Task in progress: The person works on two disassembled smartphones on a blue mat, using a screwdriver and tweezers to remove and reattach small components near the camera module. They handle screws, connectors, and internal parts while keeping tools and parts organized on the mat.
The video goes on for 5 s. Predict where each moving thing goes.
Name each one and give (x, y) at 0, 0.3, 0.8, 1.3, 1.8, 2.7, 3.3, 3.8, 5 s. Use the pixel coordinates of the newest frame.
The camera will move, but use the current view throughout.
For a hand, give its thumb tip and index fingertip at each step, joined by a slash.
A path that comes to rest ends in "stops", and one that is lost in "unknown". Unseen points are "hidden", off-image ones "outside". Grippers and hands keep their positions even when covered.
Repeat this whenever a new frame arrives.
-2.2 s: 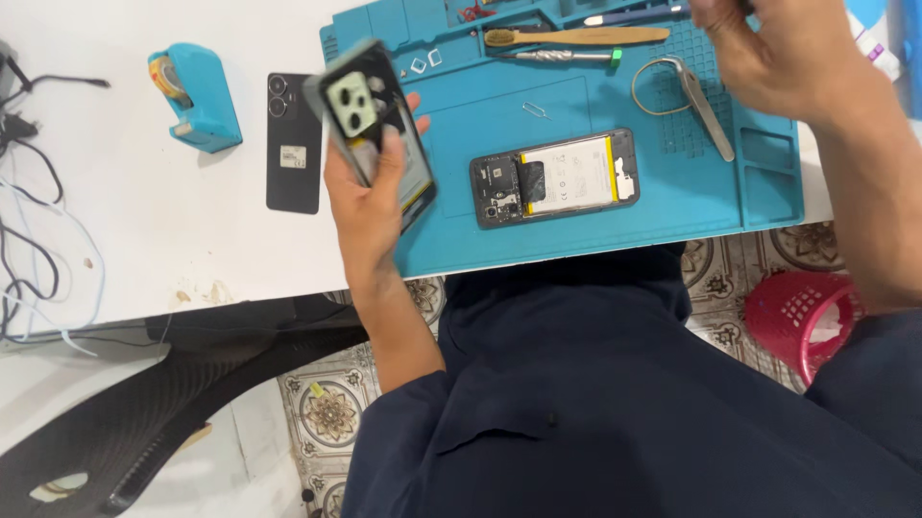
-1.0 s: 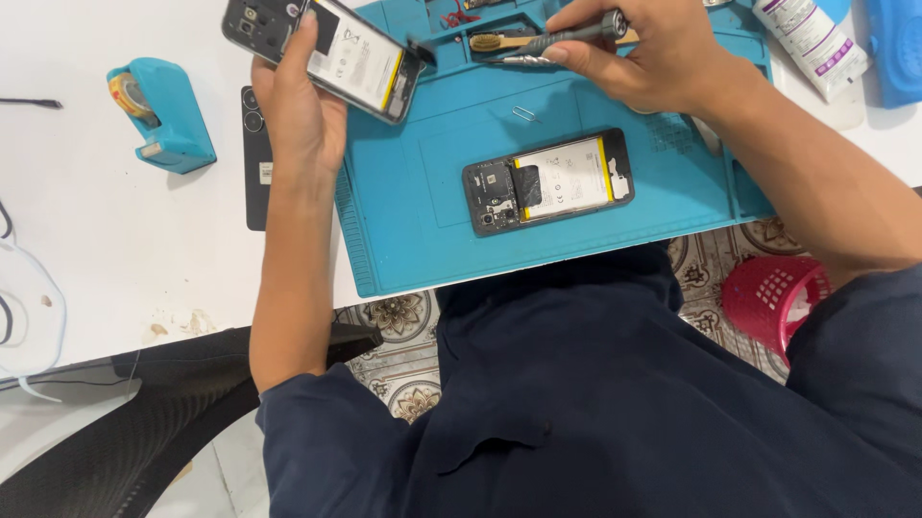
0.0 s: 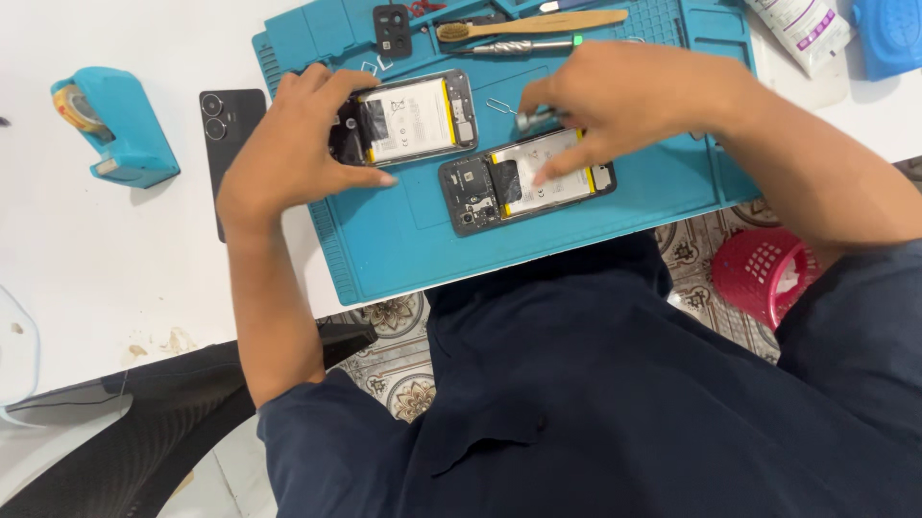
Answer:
opened smartphone with silver-edged frame: (401, 119) (425, 110) (446, 105) (467, 108) (477, 103) (490, 109) (490, 112) (485, 118) (485, 122)
opened smartphone with black frame: (527, 178) (525, 178) (522, 200) (516, 209) (498, 202) (523, 190) (515, 184) (514, 194) (514, 194)
dark precision screwdriver: (545, 118) (521, 147) (511, 177) (512, 189) (507, 187) (567, 14) (564, 43) (579, 37) (570, 63)
left hand: (385, 187)/(370, 85) (417, 171)/(393, 78) (444, 166)/(410, 76) (462, 167)/(430, 82) (468, 155)/(443, 79) (509, 248)/(517, 98) (494, 237)/(512, 103) (576, 93)/(579, 61) (576, 106)/(574, 50)
right hand: (551, 176)/(537, 115) (538, 204)/(530, 133) (543, 242)/(538, 165) (547, 251)/(538, 171) (529, 234)/(498, 150) (541, 52)/(557, 36) (546, 56)/(557, 36) (556, 52)/(573, 31) (556, 78)/(536, 49)

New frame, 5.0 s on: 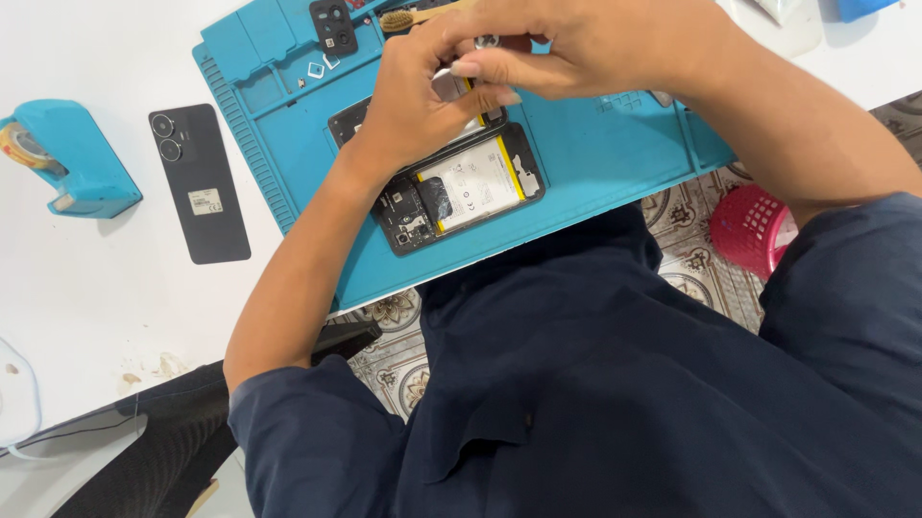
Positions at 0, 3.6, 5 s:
left hand: (509, 94)/(499, 35) (506, 64)/(496, 36) (526, 96)/(481, 36)
right hand: (474, 72)/(449, 44) (477, 22)/(476, 9) (479, 55)/(460, 23)

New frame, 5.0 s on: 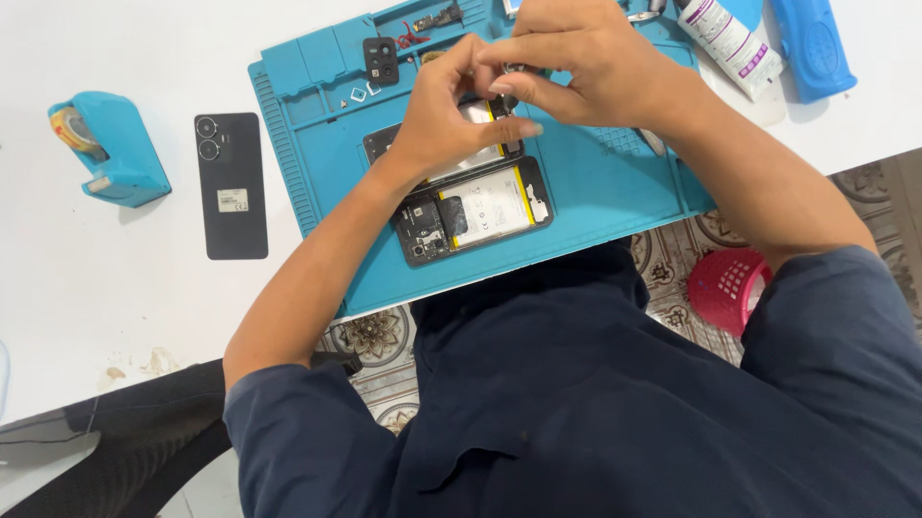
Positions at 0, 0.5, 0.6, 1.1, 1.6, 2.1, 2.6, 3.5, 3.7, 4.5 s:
dark precision screwdriver: (509, 82) (506, 82) (505, 83) (521, 73) (515, 50) (526, 45) (518, 64) (504, 65) (502, 71) (498, 80)
left hand: (542, 128)/(510, 76) (531, 124)/(493, 99) (529, 130)/(486, 102) (498, 92)/(440, 112) (481, 106)/(467, 82) (469, 80)/(456, 71) (499, 100)/(497, 65) (503, 92)/(506, 72) (518, 106)/(487, 78) (472, 84)/(480, 75)
right hand: (506, 90)/(495, 62) (500, 98)/(497, 68) (500, 97)/(496, 70) (507, 79)/(503, 61) (525, 23)/(526, 20) (532, 13)/(531, 19) (513, 39)/(518, 43) (504, 55)/(489, 35) (496, 70)/(489, 51) (489, 78)/(492, 60)

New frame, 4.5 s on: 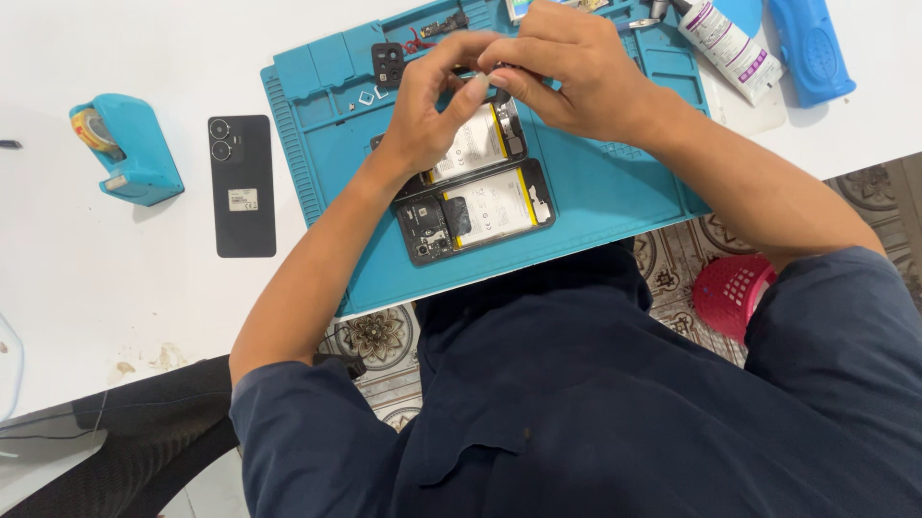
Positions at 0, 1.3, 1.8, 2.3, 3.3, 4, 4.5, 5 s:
left hand: (477, 86)/(484, 79) (473, 112)/(473, 96) (477, 119)/(475, 102) (479, 123)/(479, 106) (472, 115)/(474, 103) (440, 79)/(450, 87) (452, 98)/(464, 97) (453, 101)/(465, 100)
right hand: (493, 81)/(496, 64) (508, 48)/(520, 50) (514, 48)/(519, 48) (513, 50)/(520, 51) (498, 71)/(492, 36) (495, 89)/(483, 41) (493, 92)/(471, 32) (497, 84)/(478, 34)

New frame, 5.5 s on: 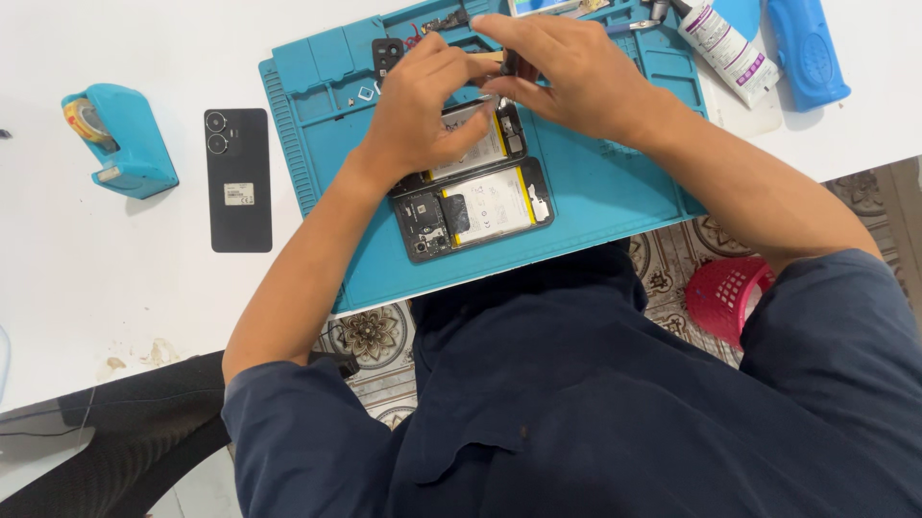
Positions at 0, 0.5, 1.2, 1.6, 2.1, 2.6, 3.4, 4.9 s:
left hand: (484, 104)/(489, 80) (505, 96)/(508, 70) (505, 90)/(505, 64) (470, 57)/(490, 69) (453, 75)/(449, 77) (505, 134)/(484, 84) (523, 81)/(502, 60) (517, 98)/(472, 81)
right hand: (491, 90)/(480, 26) (505, 72)/(485, 20) (510, 58)/(497, 32) (508, 69)/(501, 50) (520, 48)/(517, 27) (517, 35)/(526, 24) (507, 55)/(511, 39) (505, 58)/(509, 43)

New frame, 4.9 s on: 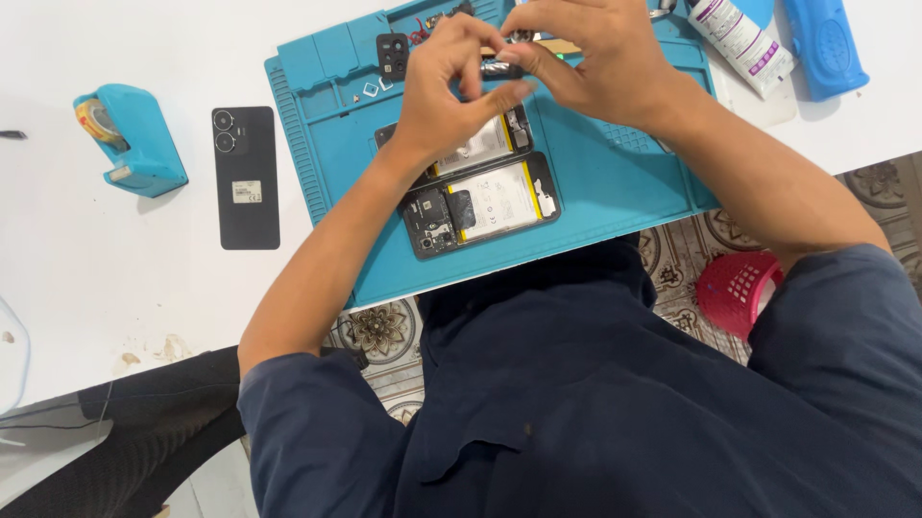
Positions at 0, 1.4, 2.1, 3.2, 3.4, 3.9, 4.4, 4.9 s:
opened smartphone with silver-edged frame: (454, 138) (457, 140) (457, 140) (350, 56) (377, 79) (365, 153) (375, 149) (392, 141)
dark precision screwdriver: (517, 52) (524, 37) (535, 21) (519, 42) (516, 46) (509, 49) stops
left hand: (526, 95)/(481, 79) (492, 91)/(481, 74) (470, 87)/(462, 82) outside/(371, 28) (396, 71)/(395, 63) (393, 170)/(362, 139) (402, 163)/(367, 126) (419, 153)/(390, 109)
right hand: (514, 54)/(518, 39) (534, 21)/(543, 5) (544, 7)/outside unknown

